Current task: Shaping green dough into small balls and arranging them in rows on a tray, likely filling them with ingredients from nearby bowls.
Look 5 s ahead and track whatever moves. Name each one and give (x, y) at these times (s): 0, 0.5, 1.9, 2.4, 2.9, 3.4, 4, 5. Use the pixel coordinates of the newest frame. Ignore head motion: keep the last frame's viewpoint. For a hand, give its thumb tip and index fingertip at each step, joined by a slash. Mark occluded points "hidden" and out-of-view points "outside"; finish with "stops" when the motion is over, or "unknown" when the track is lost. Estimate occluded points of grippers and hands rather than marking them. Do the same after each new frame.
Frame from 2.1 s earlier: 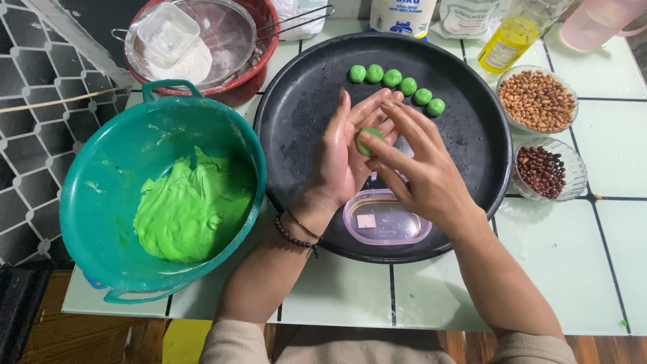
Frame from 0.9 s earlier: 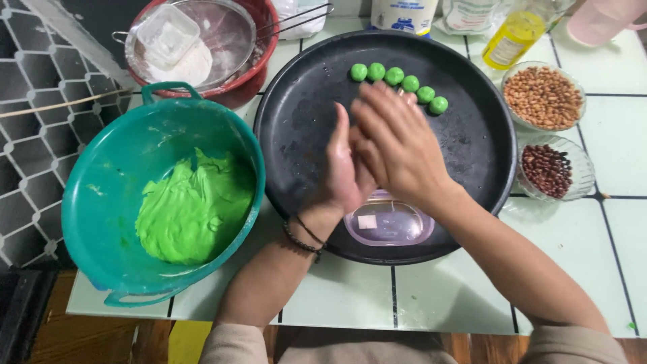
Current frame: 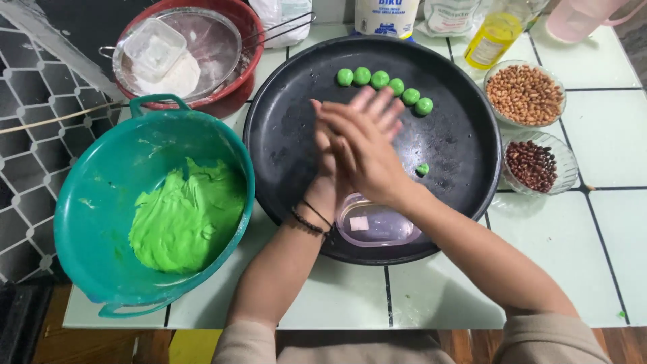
left hand: (329, 103)/(370, 82) (303, 93)/(350, 94) (295, 100)/(359, 84) (322, 104)/(376, 97) (312, 108)/(361, 92) (333, 160)/(326, 103) (313, 103)/(367, 83) (316, 132)/(369, 104)
right hand: (338, 143)/(320, 116) (345, 126)/(336, 104) (331, 147)/(325, 123) (346, 131)/(341, 109) (379, 118)/(380, 70) (317, 167)/(296, 131) (341, 137)/(327, 118) (323, 163)/(305, 130)

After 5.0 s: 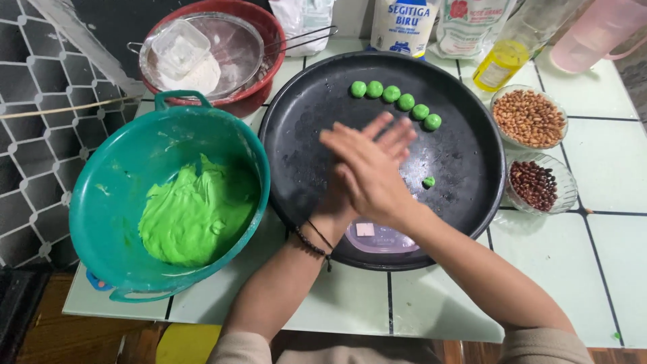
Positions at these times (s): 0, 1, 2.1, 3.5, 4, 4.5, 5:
left hand: (333, 137)/(383, 115) (358, 143)/(395, 158) (342, 128)/(381, 113) (324, 115)/(378, 105) (338, 120)/(378, 119) (334, 125)/(386, 103) (322, 131)/(374, 109)
right hand: (340, 165)/(326, 133) (357, 161)/(341, 129) (351, 147)/(342, 119) (346, 145)/(339, 121) (371, 125)/(359, 96) (328, 187)/(314, 144) (345, 160)/(331, 128)

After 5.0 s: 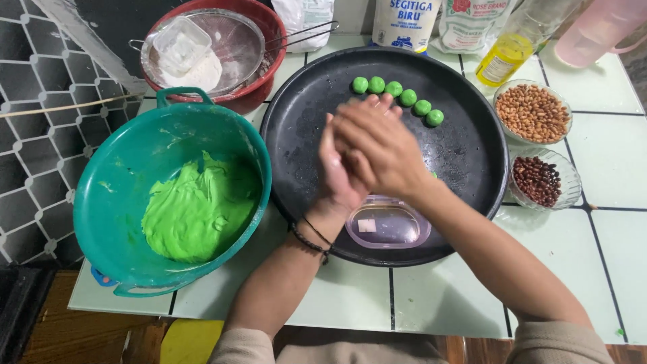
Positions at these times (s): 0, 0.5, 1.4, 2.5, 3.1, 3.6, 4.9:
left hand: (324, 127)/(375, 104) (334, 127)/(383, 106) (324, 116)/(371, 94) (327, 116)/(374, 101) (345, 110)/(378, 103) (331, 121)/(375, 106) (333, 120)/(378, 106)
right hand: (346, 155)/(332, 124) (340, 146)/(331, 119) (339, 154)/(331, 118) (344, 152)/(335, 117) (372, 120)/(360, 84) (347, 157)/(334, 126) (340, 161)/(331, 134)

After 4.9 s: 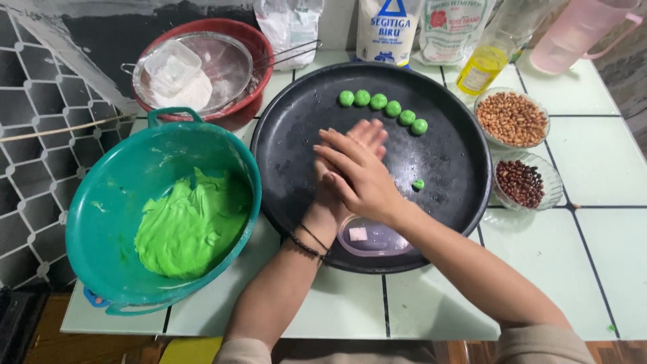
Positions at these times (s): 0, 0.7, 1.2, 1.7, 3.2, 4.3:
left hand: (320, 131)/(364, 116) (336, 137)/(338, 118) (308, 118)/(348, 102) (319, 124)/(361, 107) (304, 119)/(354, 100) (330, 138)/(364, 117)
right hand: (328, 170)/(318, 145) (334, 142)/(323, 116) (338, 152)/(333, 117) (323, 172)/(312, 140) (327, 170)/(314, 138) (324, 164)/(310, 132)

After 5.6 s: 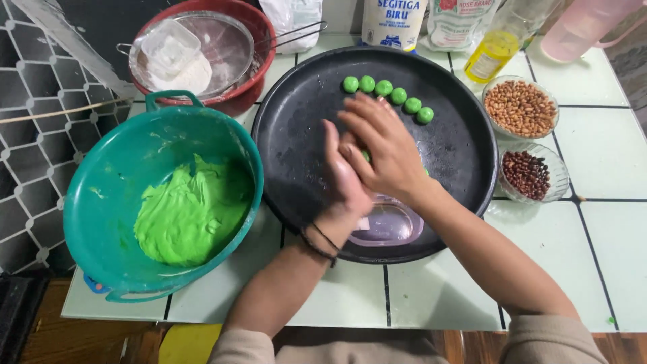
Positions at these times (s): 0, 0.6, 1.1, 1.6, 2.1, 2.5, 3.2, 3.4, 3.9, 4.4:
green dough ball: (365, 156) (357, 152) hidden hidden hidden hidden (353, 146) (357, 131) hidden hidden
left hand: (331, 125)/(369, 105) (325, 124)/(369, 108) (317, 105)/(359, 85) (344, 129)/(383, 109) (322, 108)/(362, 88) (320, 115)/(361, 93) (337, 112)/(365, 103) (352, 92)/(371, 89) (402, 126)/(410, 122) (383, 158)/(391, 158)
right hand: (342, 147)/(335, 117) (416, 72)/(368, 62) (334, 174)/(317, 131) (344, 152)/(331, 112) (333, 166)/(317, 135) (328, 165)/(314, 134) (358, 157)/(346, 122) (417, 119)/(384, 109) (393, 141)/(373, 140) (365, 96)/(360, 87)

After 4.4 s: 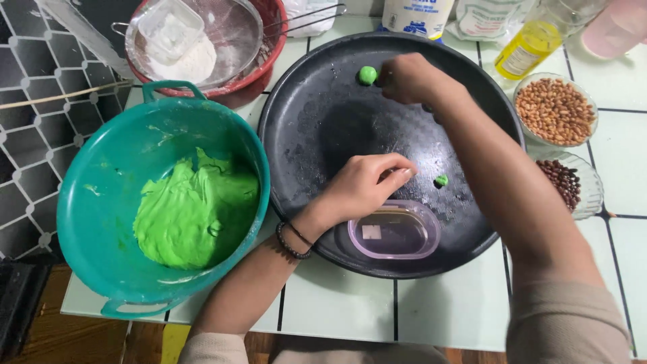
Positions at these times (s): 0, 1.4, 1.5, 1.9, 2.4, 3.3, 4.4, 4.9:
small lump of green dough: hidden hidden hidden hidden hidden hidden (197, 177) (199, 162)
left hand: (406, 174)/(414, 174) (385, 177)/(391, 175) (385, 179)/(391, 176) (391, 181)/(396, 175) (347, 105)/(386, 83) (399, 161)/(380, 174) (180, 199)/(198, 145) (207, 177)/(209, 170)
right hand: (384, 95)/(379, 84) (355, 87)/(341, 60) (357, 88)/(349, 55) (354, 99)/(359, 61) (353, 173)/(342, 122) (373, 121)/(361, 121) (199, 170)/(192, 169) (206, 169)/(193, 163)

